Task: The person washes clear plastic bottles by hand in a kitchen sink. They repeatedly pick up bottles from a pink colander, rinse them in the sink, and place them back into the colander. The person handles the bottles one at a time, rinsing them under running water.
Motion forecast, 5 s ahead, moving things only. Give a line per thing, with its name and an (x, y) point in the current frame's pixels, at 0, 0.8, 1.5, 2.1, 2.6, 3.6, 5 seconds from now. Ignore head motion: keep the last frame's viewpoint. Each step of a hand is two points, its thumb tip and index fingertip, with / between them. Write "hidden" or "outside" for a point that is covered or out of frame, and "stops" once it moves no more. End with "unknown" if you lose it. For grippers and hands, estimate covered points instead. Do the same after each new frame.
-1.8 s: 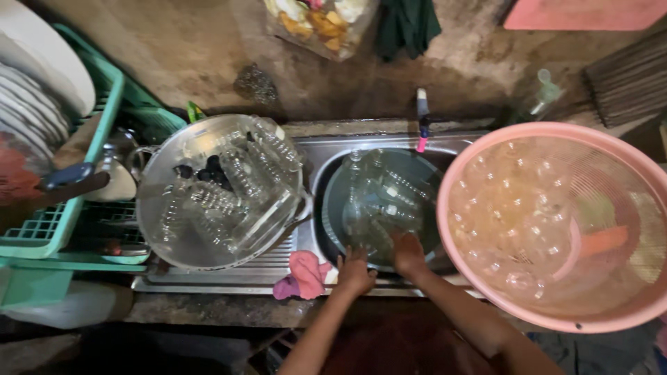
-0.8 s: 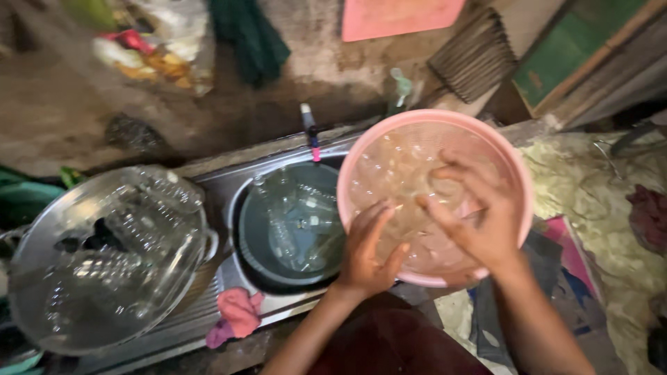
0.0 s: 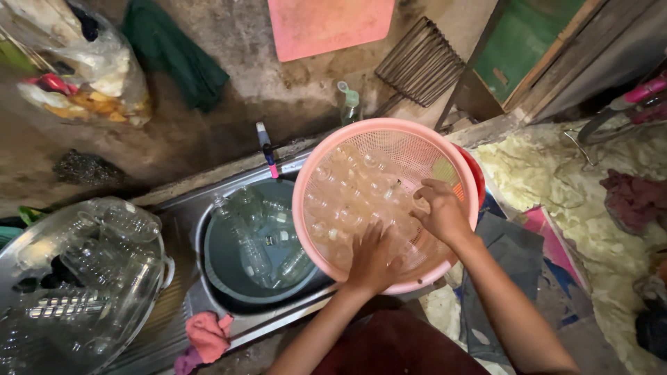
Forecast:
clear plastic bottle: (415, 217) (396, 225) hidden hidden hidden hidden hidden
clear plastic bottle: (231, 222) (231, 222) (231, 222) (219, 222) (237, 229) (294, 204) (415, 189)
left hand: (400, 260)/(390, 226) (381, 245)/(375, 227) (238, 272)/(227, 260) (212, 244)/(202, 235) (224, 239)/(233, 235) (301, 222)/(270, 188) (407, 255)/(397, 224)
right hand: (414, 215)/(418, 198) (387, 211)/(388, 193) (236, 276)/(233, 257) (215, 224)/(209, 200) (212, 219)/(203, 216) (277, 232)/(281, 174) (402, 185)/(410, 159)

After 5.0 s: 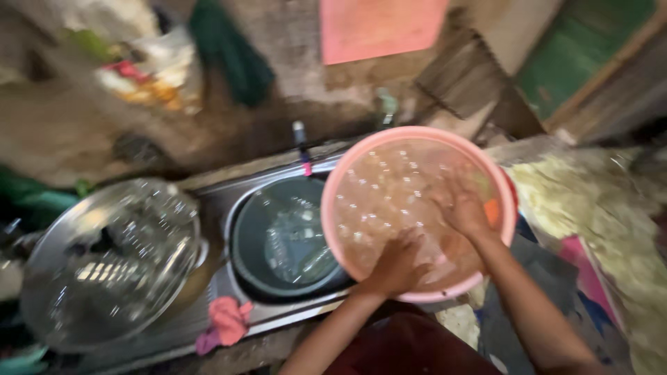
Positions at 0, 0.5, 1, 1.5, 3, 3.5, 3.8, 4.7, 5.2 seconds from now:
clear plastic bottle: (443, 203) (452, 214) (452, 214) hidden hidden hidden hidden hidden hidden
clear plastic bottle: (268, 208) (268, 208) (268, 208) (263, 203) (454, 246) (449, 246) stops
clear plastic bottle: hidden hidden hidden hidden (304, 235) (304, 235) (304, 235) (304, 235) (299, 220)
left hand: (429, 266)/(422, 235) (298, 229)/(293, 219) (235, 207)/(244, 202) (238, 198)/(256, 202) (416, 291)/(417, 257) (428, 284)/(435, 257) (426, 282)/(427, 252) (287, 271)/(276, 258) (270, 280)/(258, 262)
right hand: (432, 196)/(442, 171) (322, 203)/(322, 183) (265, 215)/(259, 189) (259, 212)/(264, 179) (445, 268)/(456, 226) (445, 267)/(448, 227) (444, 265)/(444, 227) (294, 262)/(295, 248) (293, 247)/(306, 228)

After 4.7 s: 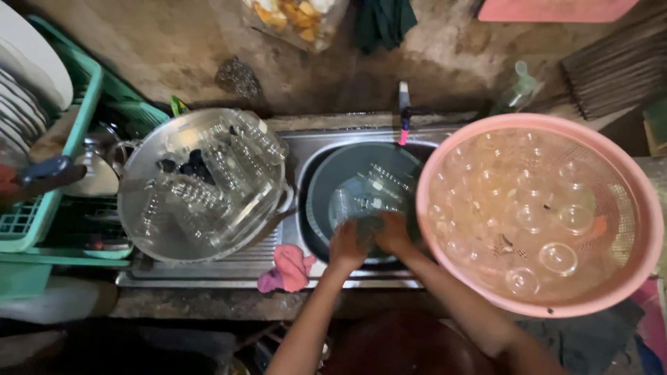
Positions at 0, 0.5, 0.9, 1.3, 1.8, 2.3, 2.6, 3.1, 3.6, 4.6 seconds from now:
clear plastic bottle: (377, 203) (380, 188) (374, 196) (456, 188) outside (613, 197) (633, 188) stops
clear plastic bottle: (340, 210) (340, 210) (340, 210) (340, 210) (340, 210) (340, 210) (340, 210) (341, 203) (346, 195) (400, 163)
left hand: (368, 237)/(358, 222) (348, 242)/(338, 221) (354, 240)/(341, 215) (425, 226)/(410, 186) (493, 248)/(491, 208) (446, 239)/(437, 209) (377, 234)/(367, 215) (354, 214)/(336, 209) (353, 200)/(348, 208) (414, 191)/(393, 163)
right hand: (371, 229)/(374, 216) (371, 214)/(387, 198) (352, 199)/(365, 187) (455, 198)/(484, 170) outside (573, 199)/(611, 177) (391, 222)/(396, 205) (356, 215)/(363, 207) (351, 205)/(357, 199) (407, 195)/(423, 153)

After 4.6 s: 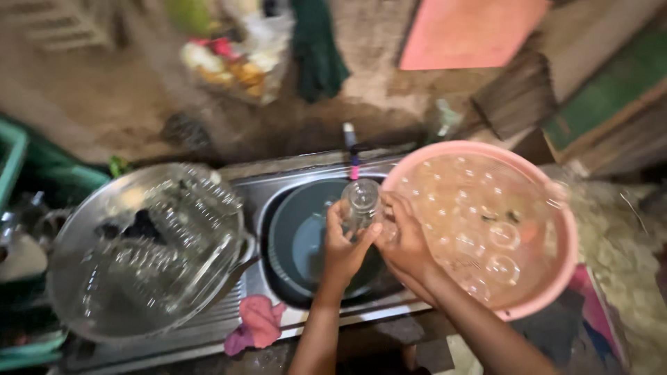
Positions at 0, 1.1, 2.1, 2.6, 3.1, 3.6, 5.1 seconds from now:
pink plastic colander: (477, 229) (477, 229) (477, 229) (470, 233) (482, 232) (471, 235) (465, 236)
clear plastic bottle: (362, 203) (661, 244) outside outside stops
left hand: (377, 227)/(352, 203) (514, 292)/(519, 238) (481, 249)/(481, 228) (431, 231)/(410, 210) (448, 232)/(436, 200) (461, 208)/(439, 178) (475, 208)/(457, 166)
right hand: (370, 232)/(379, 190) (578, 264)/(622, 227) (581, 250)/(602, 232) (581, 216)/(610, 189) (564, 211)/(593, 191) (556, 198)/(580, 169) (511, 205)/(490, 168)

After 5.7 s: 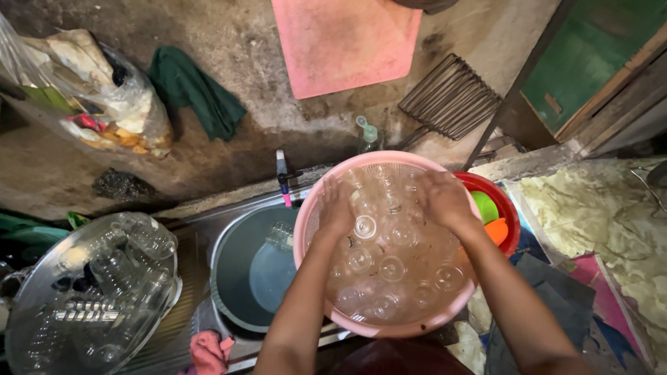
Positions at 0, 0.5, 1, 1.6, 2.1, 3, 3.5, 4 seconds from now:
pink plastic colander: (389, 244) (395, 242) (407, 244) (411, 242) (413, 241) stops
left hand: (349, 205)/(343, 181) (332, 192)/(315, 177) (334, 211)/(329, 197) (332, 223)/(327, 207) (346, 234)/(335, 221) (352, 237)/(337, 226) (420, 259)/(423, 214) (447, 251)/(449, 222)
right hand: (417, 202)/(418, 179) (415, 207)/(416, 184) (437, 236)/(431, 228) (448, 239)/(434, 225) (432, 257)/(420, 220) (491, 242)/(508, 209) (467, 238)/(495, 215) (476, 249)/(488, 222)

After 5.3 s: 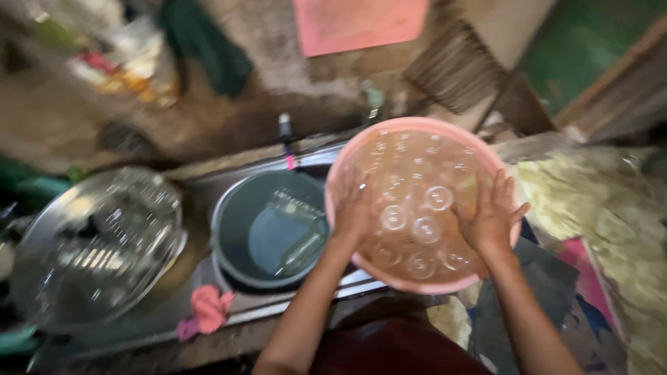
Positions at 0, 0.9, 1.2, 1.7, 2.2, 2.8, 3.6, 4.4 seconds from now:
clear plastic bottle: (301, 252) (265, 246) (293, 245) (290, 243) (248, 188) (441, 157) (427, 168) (379, 174)
left hand: (381, 200)/(369, 172) (260, 252)/(255, 243) (283, 254)/(280, 246) (285, 252)/(285, 238) (262, 204)/(239, 182) (389, 230)/(392, 203) (389, 239)/(389, 214) (285, 203)/(285, 197)
right hand: (453, 208)/(482, 173) (260, 249)/(258, 235) (289, 240)/(293, 234) (283, 232)/(286, 224) (236, 206)/(235, 181) (416, 167)/(439, 143) (407, 179)/(415, 158) (285, 202)/(284, 186)

